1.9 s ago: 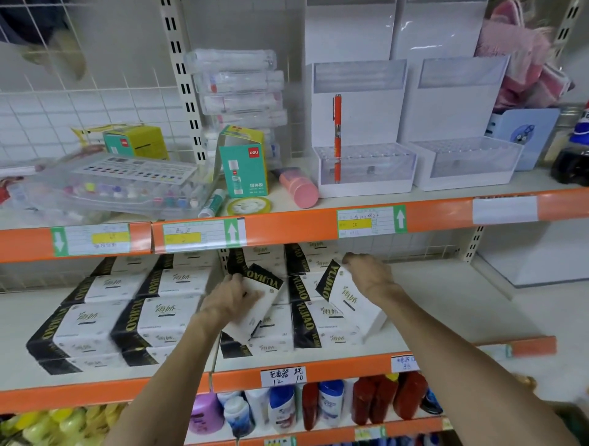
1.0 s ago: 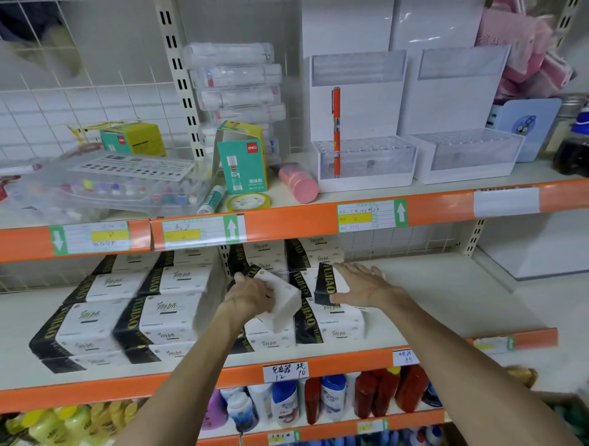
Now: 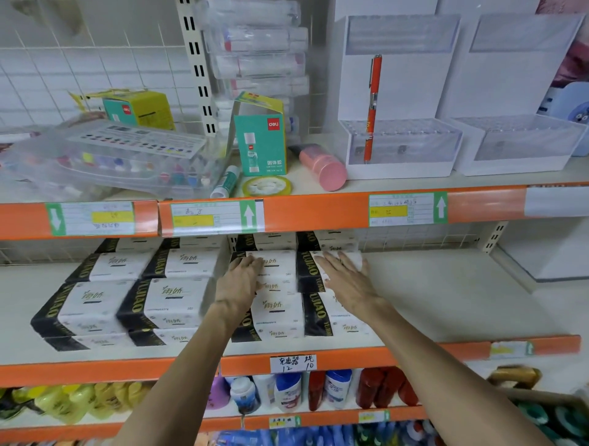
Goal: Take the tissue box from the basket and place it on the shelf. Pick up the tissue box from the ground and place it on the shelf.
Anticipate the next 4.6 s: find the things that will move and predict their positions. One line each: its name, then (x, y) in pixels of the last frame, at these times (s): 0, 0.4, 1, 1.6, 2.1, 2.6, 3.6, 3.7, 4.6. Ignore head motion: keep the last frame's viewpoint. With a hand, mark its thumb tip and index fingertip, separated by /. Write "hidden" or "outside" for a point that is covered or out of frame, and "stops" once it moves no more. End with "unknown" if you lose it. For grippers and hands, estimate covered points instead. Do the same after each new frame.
left hand: (257, 282)/(260, 258) (258, 277)/(260, 256) (275, 281)/(258, 247) (335, 365)/(320, 324) outside outside outside outside outside
right hand: (343, 281)/(319, 250) (337, 277)/(319, 248) (320, 286)/(327, 251) (404, 370)/(412, 325) outside/(407, 425) outside outside outside outside

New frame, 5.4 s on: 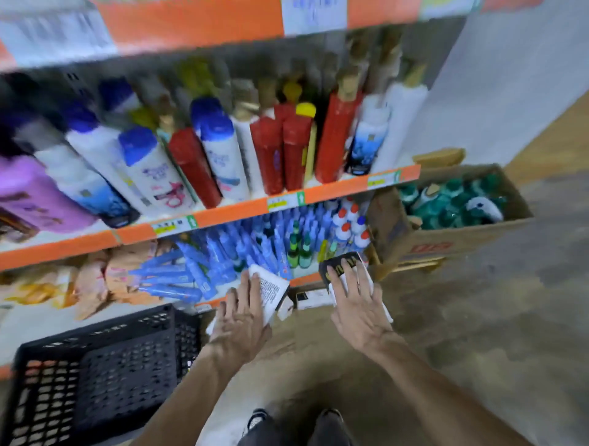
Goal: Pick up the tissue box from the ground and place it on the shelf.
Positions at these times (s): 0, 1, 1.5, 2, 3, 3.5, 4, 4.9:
white and black tissue pack: (255, 298) hidden outside outside outside outside outside outside
white and black tissue pack: (354, 285) outside outside outside outside outside outside outside
left hand: (267, 352)/(246, 295) outside outside outside outside outside outside outside
right hand: (338, 323)/(338, 276) outside outside outside outside outside outside outside

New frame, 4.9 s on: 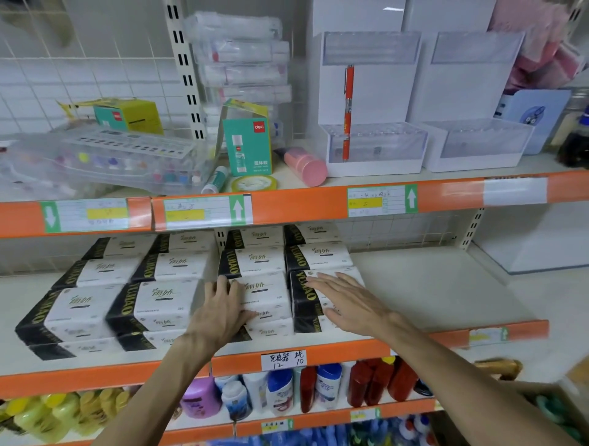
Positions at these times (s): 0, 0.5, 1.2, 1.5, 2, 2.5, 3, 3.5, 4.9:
left hand: (256, 311)/(235, 292) (255, 307)/(245, 281) (328, 372)/(303, 314) outside outside outside outside outside outside
right hand: (327, 303)/(308, 277) (323, 303)/(305, 275) (393, 370)/(383, 320) outside outside outside outside outside outside

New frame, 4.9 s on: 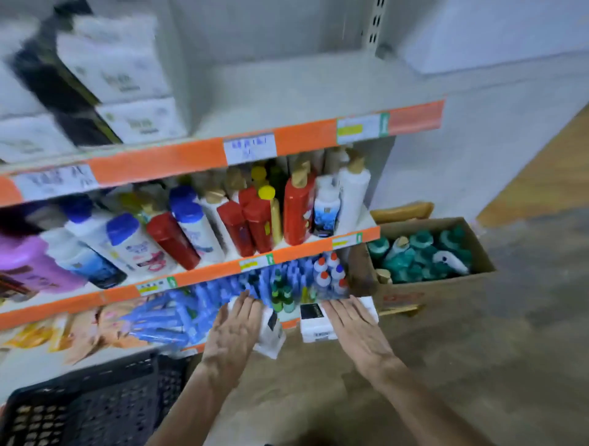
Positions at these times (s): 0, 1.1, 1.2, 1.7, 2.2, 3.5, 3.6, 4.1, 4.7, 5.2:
white and black tissue pack: (263, 329) (252, 23) (250, 13) (243, 31) (252, 54) (240, 75) (239, 73) (237, 72) (230, 66) (226, 56)
white and black tissue pack: (335, 318) (387, 3) outside (345, 23) (349, 35) (348, 47) (346, 46) (338, 52) (309, 54) (302, 44)
left hand: (247, 335)/(253, 320) (229, 39)/outside (231, 24)/outside (210, 58)/outside (231, 101)/(241, 64) (257, 83)/(245, 40) (259, 82)/(243, 41) (232, 79)/(231, 46) (221, 76)/(216, 34) (211, 72)/(212, 24)
right hand: (345, 325)/(329, 303) (429, 43)/outside (415, 15)/outside (386, 48)/(334, 13) (375, 44)/(341, 31) (305, 51)/(329, 45) (312, 57)/(323, 51) (340, 61)/(336, 33) (326, 72)/(305, 28) (324, 78)/(301, 26)

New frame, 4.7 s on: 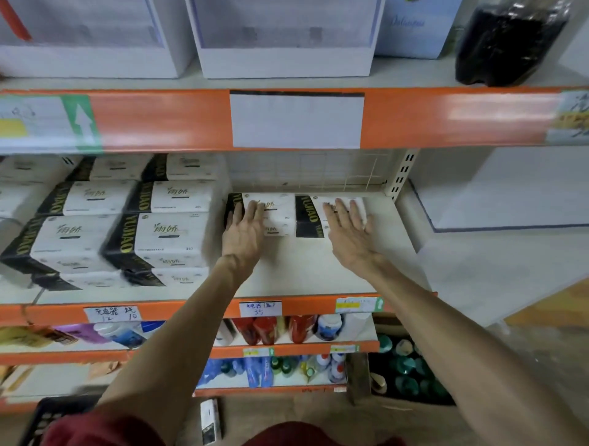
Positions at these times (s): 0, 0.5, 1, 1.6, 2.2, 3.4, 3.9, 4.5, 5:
white and black tissue pack: (263, 214) (262, 205) (265, 200) (261, 193) stops
white and black tissue pack: (329, 216) (326, 205) (323, 199) (325, 194) stops
white and black tissue pack: (211, 420) (211, 420) (211, 420) (211, 420) (211, 420) (211, 420) (211, 420) (210, 411) (223, 421)
left hand: (253, 232)/(256, 200) (246, 227)/(254, 191) (251, 216)/(259, 183) (266, 238)/(265, 197) (255, 317)/(248, 271) outside/(190, 441) (214, 442)/(214, 417) (218, 441)/(211, 425) (237, 443)/(231, 424)
right hand: (341, 236)/(329, 201) (339, 240)/(327, 196) (332, 224)/(323, 183) (313, 227)/(323, 196) (301, 315)/(317, 277) outside/(245, 425) (256, 430)/(259, 409) (258, 423)/(259, 404) (262, 420)/(264, 402)

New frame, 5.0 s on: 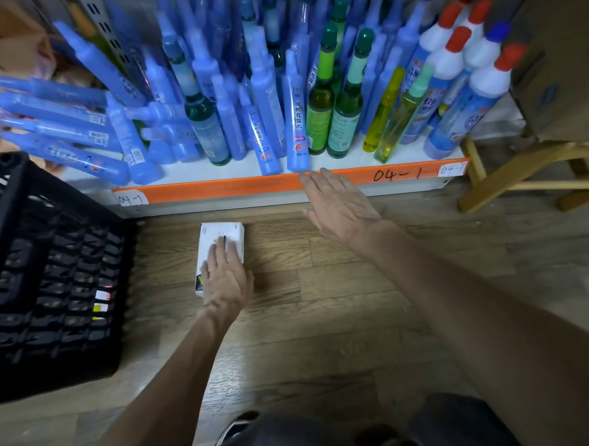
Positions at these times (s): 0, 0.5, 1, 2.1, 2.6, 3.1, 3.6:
white and black tissue pack: (220, 257) (226, 247) (225, 217) hidden hidden hidden hidden
left hand: (250, 270)/(231, 241) (248, 265)/(221, 235) (242, 244)/(226, 197) unknown
right hand: (305, 203)/(304, 168) (304, 206)/(303, 172) (323, 194)/(329, 152) unknown

